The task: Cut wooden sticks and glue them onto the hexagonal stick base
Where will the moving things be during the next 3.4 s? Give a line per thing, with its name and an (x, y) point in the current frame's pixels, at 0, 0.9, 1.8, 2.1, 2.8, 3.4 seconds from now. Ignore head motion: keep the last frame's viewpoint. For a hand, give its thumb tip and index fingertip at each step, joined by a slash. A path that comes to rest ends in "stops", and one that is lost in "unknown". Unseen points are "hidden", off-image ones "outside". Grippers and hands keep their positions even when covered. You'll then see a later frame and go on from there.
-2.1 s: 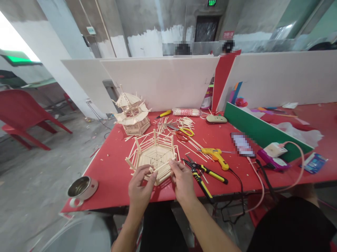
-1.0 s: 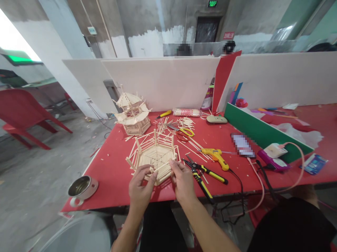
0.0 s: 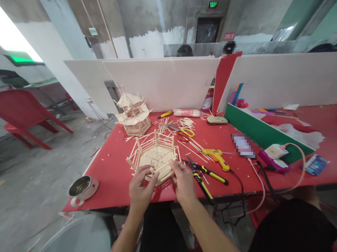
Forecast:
left hand: (156, 174)/(155, 172) (156, 175)/(154, 170) (183, 199)/(188, 202) (196, 198)/(198, 199) (180, 198)/(181, 211) (167, 204)/(166, 217)
right hand: (170, 161)/(171, 167) (172, 161)/(171, 168) (217, 186)/(205, 184) (214, 192)/(203, 191) (185, 200)/(180, 197) (177, 199)/(173, 199)

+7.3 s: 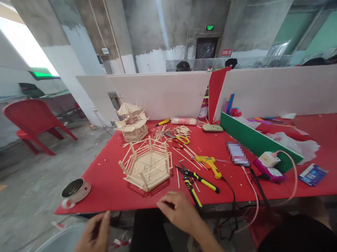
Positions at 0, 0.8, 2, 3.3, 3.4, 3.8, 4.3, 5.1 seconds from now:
thin wooden stick: (178, 179) (178, 179) (149, 202) (156, 169) stops
right hand: (161, 201)/(162, 210) (182, 185)/(180, 183) (158, 213)/(156, 205) (168, 163)/(166, 164) (168, 163)/(166, 162) (166, 163)/(164, 158) stops

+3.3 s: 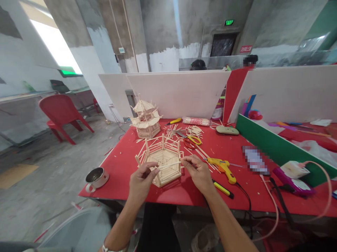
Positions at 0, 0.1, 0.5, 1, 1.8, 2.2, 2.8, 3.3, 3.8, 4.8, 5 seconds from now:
black and yellow cutting pliers: (220, 188) (220, 188) (220, 188) (220, 188) (220, 188) (220, 188) (220, 188) (220, 188) (213, 185) (205, 182) (218, 189)
thin wooden stick: (169, 165) (170, 165) (171, 163) (171, 162) (171, 164) (171, 163) (172, 162) (175, 162) (218, 197) (211, 197) (210, 195)
left hand: (158, 169)/(157, 165) (159, 169)/(158, 165) (159, 168)/(158, 167) (160, 168)/(158, 167) (159, 168)/(158, 167) (159, 168)/(158, 167) (160, 167)/(159, 167) (160, 166)/(161, 167) (203, 191)/(204, 192) (207, 194)/(203, 198) (204, 192)/(201, 198)
right hand: (183, 160)/(180, 161) (183, 161)/(180, 160) (180, 160)/(178, 155) (182, 159)/(179, 155) (182, 159)/(178, 155) (182, 159)/(178, 155) (183, 159)/(178, 155) (188, 160)/(184, 156) (216, 187)/(208, 184) (210, 199)/(218, 182) (222, 203)/(219, 188)

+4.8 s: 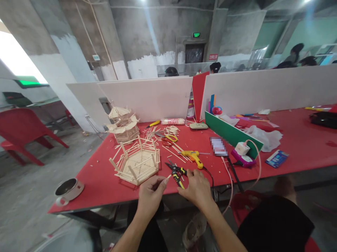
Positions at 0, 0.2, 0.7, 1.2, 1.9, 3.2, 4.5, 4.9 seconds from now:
black and yellow cutting pliers: (177, 174) (185, 176) (186, 199) (181, 198) (179, 202) (180, 204) (176, 215) (176, 213)
thin wooden stick: (167, 178) (166, 177) (171, 176) (175, 178) (174, 180) (173, 186) (164, 188) (165, 189)
left hand: (169, 180)/(168, 185) (167, 178)/(167, 184) (171, 176)/(173, 180) (173, 179)/(174, 186) (173, 182)/(174, 189) (172, 186)/(166, 200) (164, 187)/(159, 201) (165, 188)/(160, 202)
right hand: (182, 187)/(188, 171) (188, 186)/(188, 175) (193, 241)/(176, 205) (187, 230)/(183, 188) (184, 232)/(178, 190) (184, 232)/(178, 192) outside/(167, 224) unknown

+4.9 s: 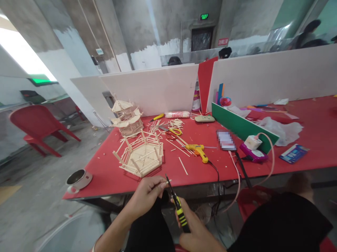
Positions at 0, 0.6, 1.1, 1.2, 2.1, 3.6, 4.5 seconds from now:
black and yellow cutting pliers: (178, 205) (178, 200) (178, 201) (177, 199) (166, 180) (173, 184) (178, 167)
thin wooden stick: (167, 182) (167, 183) (167, 184) (167, 184) (152, 171) (157, 166) (151, 177)
left hand: (167, 182)/(162, 195) (166, 183)/(161, 197) (169, 184)/(167, 194) (166, 184)/(164, 196) (156, 170)/(153, 183) (160, 166)/(153, 179) (156, 170)/(155, 170)

